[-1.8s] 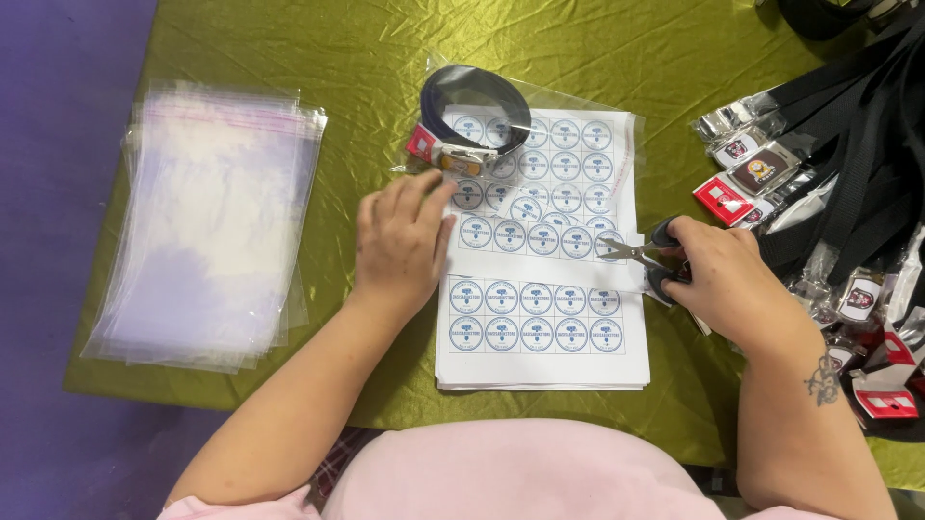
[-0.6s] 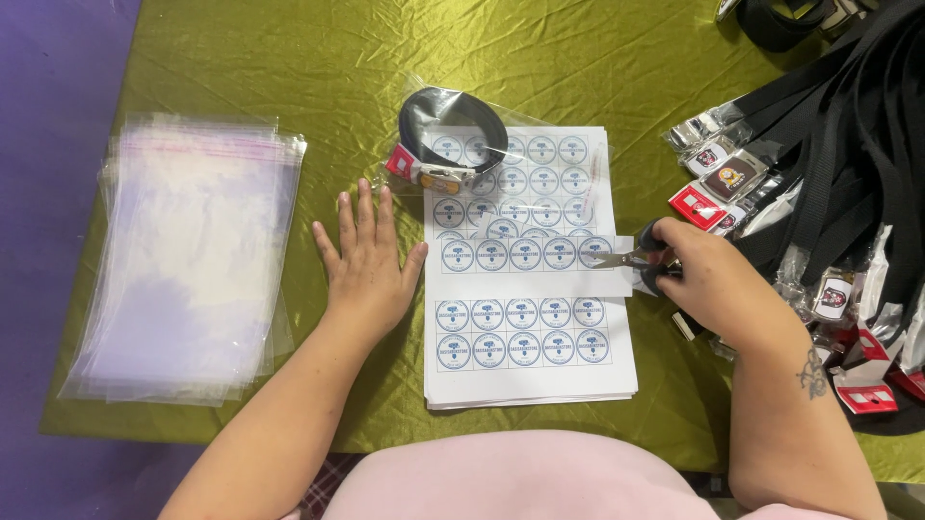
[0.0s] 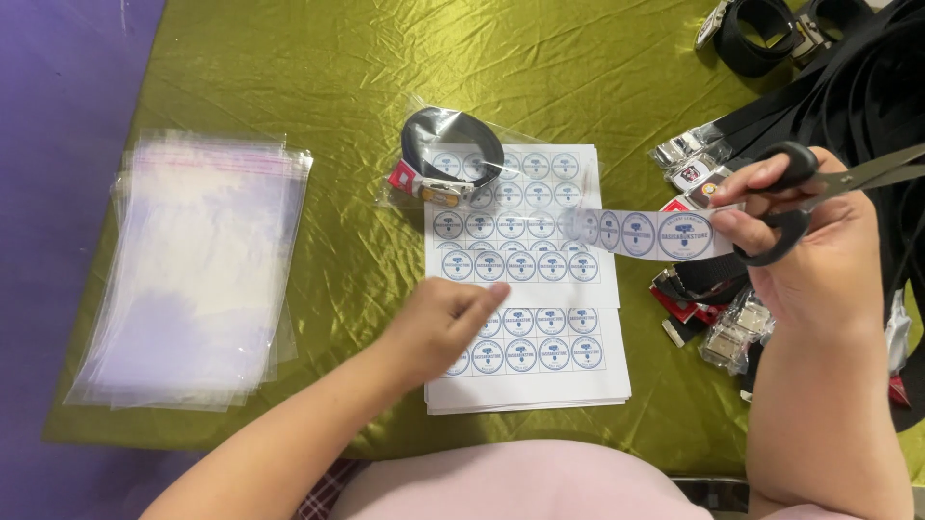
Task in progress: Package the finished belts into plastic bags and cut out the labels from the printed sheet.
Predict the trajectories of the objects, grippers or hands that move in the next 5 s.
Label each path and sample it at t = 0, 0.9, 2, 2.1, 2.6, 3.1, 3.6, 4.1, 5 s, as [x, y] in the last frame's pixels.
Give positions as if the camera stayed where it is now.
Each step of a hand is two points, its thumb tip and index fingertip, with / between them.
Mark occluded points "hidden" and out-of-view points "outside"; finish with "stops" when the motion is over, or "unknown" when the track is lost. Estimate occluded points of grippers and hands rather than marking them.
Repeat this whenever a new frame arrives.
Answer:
black-handled scissors: [821, 188] [570, 321] [539, 336] [538, 337] [539, 335] [539, 334] [537, 330] stops
strip of round blue labels: [647, 233] [432, 284] [442, 300] [442, 301] [444, 301] [443, 299] [440, 300] [437, 302] [446, 303]
left hand: [507, 295]/[459, 334] [469, 283]/[493, 327] [485, 294]/[505, 299] [486, 294]/[497, 297] [487, 295]/[505, 318] [485, 291]/[511, 299] [480, 292]/[508, 299] [479, 292]/[499, 299] [491, 297]/[488, 307]
right hand: [719, 220]/[759, 184] [553, 358]/[536, 310] [540, 368]/[510, 345] [539, 367]/[511, 345] [539, 363]/[509, 338] [537, 363]/[516, 352] [529, 356]/[521, 363] [527, 354]/[529, 365] [533, 350]/[528, 356]

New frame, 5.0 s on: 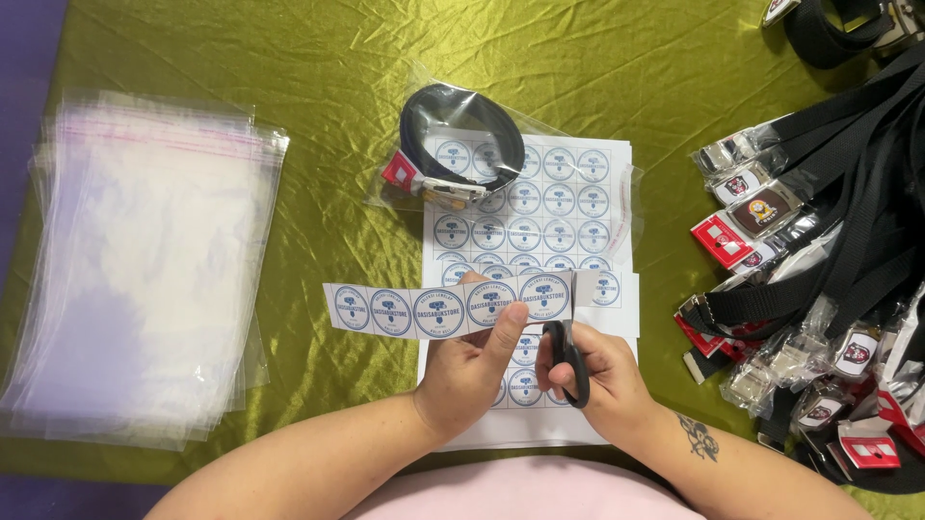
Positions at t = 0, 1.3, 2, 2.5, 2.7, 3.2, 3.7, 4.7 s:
black-handled scissors: [569, 341] [649, 301] [567, 368] [564, 355] [563, 357] [565, 356] [563, 350] [564, 341]
strip of round blue labels: [460, 308] [489, 289] [451, 289] [478, 297] stops
left hand: [517, 309]/[509, 316] [529, 314]/[511, 372] [503, 287]/[516, 276] [529, 307]/[536, 323] [536, 309]/[541, 346] [542, 311]/[532, 365] [537, 312]/[531, 342] [545, 311]/[531, 366]
right hand: [560, 371]/[546, 367] [600, 310]/[602, 314] [564, 416]/[534, 391] [563, 394]/[531, 370] [564, 392]/[529, 366] [564, 392]/[534, 363] [556, 385]/[534, 370] [556, 376]/[540, 367]

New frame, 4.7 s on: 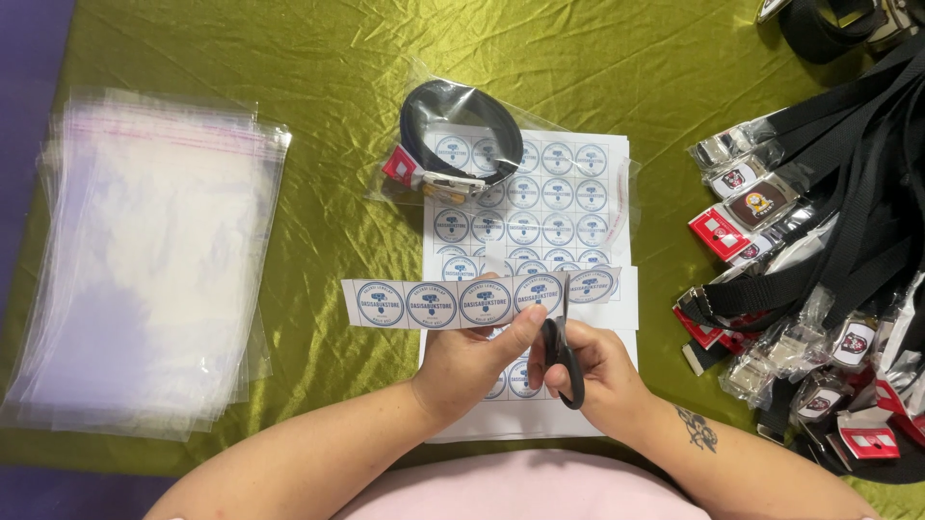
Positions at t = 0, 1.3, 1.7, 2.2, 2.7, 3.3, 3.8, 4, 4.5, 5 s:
black-handled scissors: [564, 341] [587, 347] [571, 329] stops
strip of round blue labels: [477, 302] [463, 249] [494, 272] [509, 302] [507, 315] stops
single round blue label: hidden [561, 240] [604, 281] [639, 216] [568, 159] [495, 180] [484, 188] [478, 189] hidden hidden
left hand: [544, 310]/[530, 364] [522, 257]/[528, 258] [572, 284]/[566, 283] [601, 315]/[592, 367] [420, 159]/[413, 108] [419, 165]/[427, 121] [422, 165]/[429, 124] stops
right hand: [555, 374]/[539, 366] [608, 360]/[608, 333] [631, 303]/[617, 287] [661, 221]/[656, 214] [578, 160]/[578, 148] [515, 189]/[508, 171] [501, 199]/[494, 183] [506, 200]/[491, 184] [532, 202]/[497, 185] [578, 180]/[546, 157]

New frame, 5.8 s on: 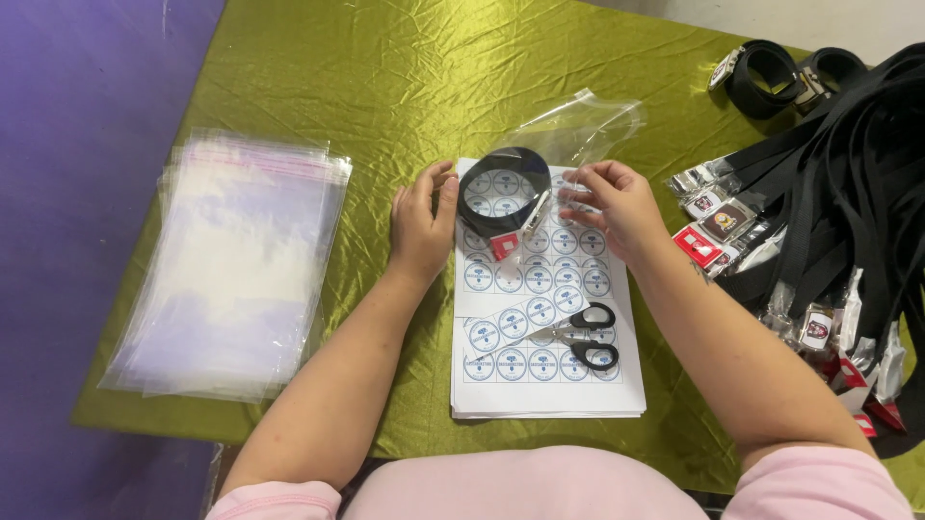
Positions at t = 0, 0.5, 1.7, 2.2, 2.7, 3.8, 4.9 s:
coiled black belt in clear bag: [509, 195] [508, 214] [496, 216] [496, 219] [495, 219] [494, 231] [501, 228]
left hand: [453, 180]/[451, 164] [454, 193]/[456, 189] [439, 189]/[435, 184] [436, 191]/[432, 189] [432, 184]/[429, 183] [431, 194]/[443, 201] [465, 209]/[472, 179]
right hand: [579, 172]/[579, 176] [598, 180]/[597, 182] [580, 200]/[594, 190] [588, 198]/[603, 187] [589, 197]/[615, 185] [558, 226]/[560, 224] [544, 222]/[533, 209]

